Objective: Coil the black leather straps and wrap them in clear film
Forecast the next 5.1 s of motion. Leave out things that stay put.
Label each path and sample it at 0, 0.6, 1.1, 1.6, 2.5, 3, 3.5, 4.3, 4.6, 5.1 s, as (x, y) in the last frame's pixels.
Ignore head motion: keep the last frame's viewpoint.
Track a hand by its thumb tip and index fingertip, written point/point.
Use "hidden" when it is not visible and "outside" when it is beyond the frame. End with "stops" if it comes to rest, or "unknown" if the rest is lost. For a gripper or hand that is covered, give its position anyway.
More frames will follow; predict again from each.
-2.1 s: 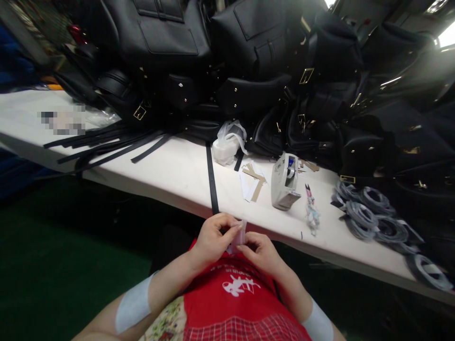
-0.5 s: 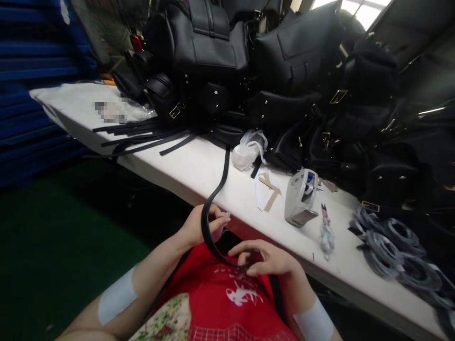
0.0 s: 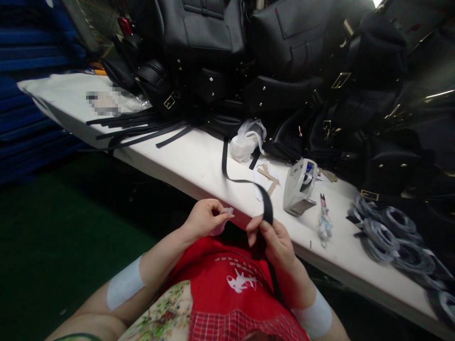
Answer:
black leather strap: (267, 207) (268, 204) (272, 210) (281, 211) (280, 220) (279, 222) (278, 224) (275, 203) (262, 212) (242, 203)
clear plastic film sleeve: (225, 217) (235, 223) (239, 224) (237, 222) (246, 241) (245, 246) (243, 243) (241, 239) (237, 226) (230, 230)
left hand: (234, 214)/(223, 220) (243, 226)/(229, 228) (242, 225)/(239, 229) (243, 226)/(231, 232) (247, 250)/(243, 248) (245, 253)/(241, 252) (245, 246)/(240, 248) (247, 227)/(244, 243) (242, 216)/(235, 231) (231, 215)/(231, 230)
right hand: (259, 220)/(245, 226) (239, 222)/(238, 225) (245, 225)/(244, 228) (266, 214)/(251, 221) (292, 212)/(262, 224) (293, 212)/(264, 225) (294, 214)/(264, 226) (269, 201)/(247, 215) (248, 210)/(235, 207) (236, 210)/(221, 203)

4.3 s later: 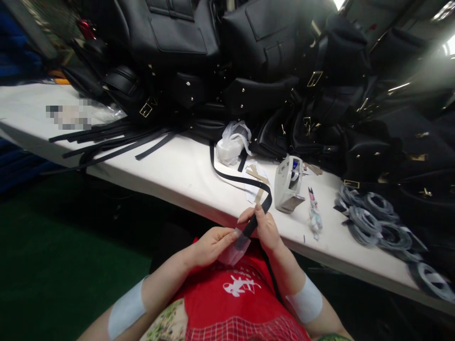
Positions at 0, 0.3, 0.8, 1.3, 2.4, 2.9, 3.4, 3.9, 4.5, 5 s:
black leather strap: (265, 206) (252, 217) (231, 210) (279, 235) (279, 264) (245, 224) (249, 220) (245, 226) (248, 223) (236, 220)
clear plastic film sleeve: (235, 247) (230, 235) (223, 240) (231, 249) (222, 243) (222, 240) (225, 231) (223, 239) (226, 238) (221, 234)
left hand: (240, 234)/(239, 250) (234, 223)/(229, 239) (222, 225)/(225, 240) (229, 245)/(229, 260) (220, 234)/(223, 243) (221, 225)/(225, 233) (224, 222)/(225, 235) (225, 229)/(226, 239) (224, 224)/(227, 238) (220, 223)/(221, 239)
right hand: (259, 204)/(239, 221) (239, 217)/(226, 215) (226, 219)/(211, 214) (289, 225)/(251, 224) (289, 283)/(266, 252) (229, 228)/(221, 214) (239, 214)/(227, 206) (235, 253)/(222, 229) (234, 225)/(216, 218) (250, 205)/(231, 203)

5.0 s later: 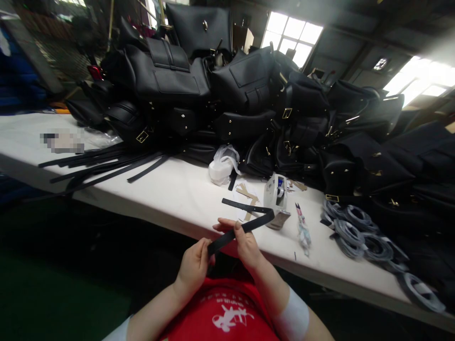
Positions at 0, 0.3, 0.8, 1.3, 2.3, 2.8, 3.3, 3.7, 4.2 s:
black leather strap: (226, 239) (232, 248) (240, 264) (255, 250) (279, 235) (277, 245) (290, 249) (285, 255) (291, 253)
clear plastic film sleeve: (211, 255) (211, 256) (222, 267) (229, 262) (254, 246) (263, 249) (266, 254) (285, 255) (286, 255)
left hand: (210, 243)/(211, 261) (212, 243)/(214, 256) (222, 253)/(224, 266) (228, 249)/(227, 264) (251, 233)/(251, 253) (261, 234)/(262, 250) (267, 241)/(261, 263) (264, 257)/(254, 277) unknown
right hand: (239, 222)/(221, 221) (242, 241)/(232, 237) (251, 246)/(240, 265) (237, 249)/(224, 239) (264, 232)/(241, 217) (283, 231)/(260, 222) (280, 243)/(263, 231) (305, 234)/(284, 241) (281, 248)/(255, 245)

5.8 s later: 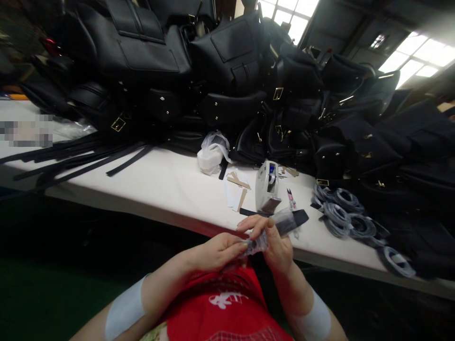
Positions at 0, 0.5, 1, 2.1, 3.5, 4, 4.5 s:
black leather strap: (264, 237) (260, 237) (244, 234) (248, 233) (249, 231) (261, 244) (256, 283)
clear plastic film sleeve: (259, 242) (258, 239) (243, 234) (236, 242) (247, 232) (268, 242) (263, 287)
left hand: (249, 245)/(244, 271) (247, 248)/(239, 267) (221, 248)/(210, 271) (237, 242)/(228, 265) (235, 240)/(231, 258) (233, 265)/(225, 270) (245, 286)/(238, 284)
right hand: (270, 221)/(251, 241) (275, 216)/(258, 235) (275, 206)/(262, 225) (239, 225)/(216, 237) (267, 215)/(253, 213) (316, 223)/(305, 223) (309, 267)/(299, 262)

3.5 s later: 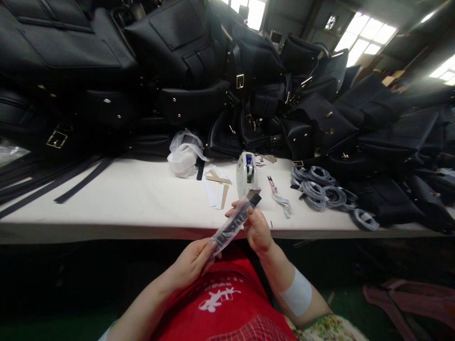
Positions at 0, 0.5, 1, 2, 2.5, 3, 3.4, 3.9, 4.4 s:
black leather strap: (231, 227) (245, 237) (247, 275) (232, 256) (230, 248) (241, 238) (251, 260) (241, 243) (252, 233)
clear plastic film sleeve: (230, 229) (252, 234) (254, 277) (258, 255) (252, 247) (248, 248) (252, 255) (245, 239) (252, 233)
left hand: (218, 241)/(218, 259) (221, 265)/(214, 271) (237, 282)/(231, 281) (224, 264)/(210, 279) (221, 258)/(210, 276) (248, 242)/(254, 242) (252, 259)/(242, 271) (241, 227)/(245, 247) (244, 238)/(241, 263)
right hand: (245, 208)/(233, 209) (292, 205)/(283, 207) (293, 246)/(285, 244) (259, 255)/(253, 255) (251, 249)/(250, 252) (238, 259)/(241, 276) (250, 256)/(253, 260) (235, 257)/(234, 267) (261, 234)/(258, 232)

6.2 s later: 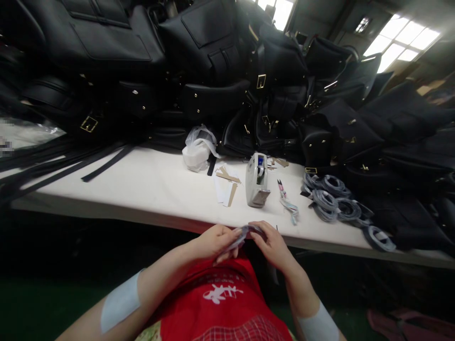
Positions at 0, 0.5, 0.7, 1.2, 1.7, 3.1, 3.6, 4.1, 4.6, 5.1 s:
black leather strap: (240, 237) (220, 204) (231, 226) (226, 236) (225, 212) (223, 275) (208, 276) (210, 272) stops
clear plastic film sleeve: (240, 237) (222, 206) (233, 228) (226, 236) (225, 212) (223, 280) (208, 276) (210, 272) stops
left hand: (243, 228)/(235, 258) (234, 213)/(233, 213) (244, 238)/(229, 240) (229, 209)/(227, 240) (216, 193)/(227, 208) (231, 254)/(240, 243) (211, 251)/(218, 253) (211, 248)/(218, 250) stops
right hand: (251, 235)/(247, 228) (236, 256)/(226, 265) (254, 232)/(248, 247) (242, 227)/(239, 239) (237, 218)/(225, 224) (227, 269)/(231, 270) (230, 211)/(229, 197) (227, 210)/(228, 203) (247, 199)/(242, 192) (241, 201)/(239, 202)

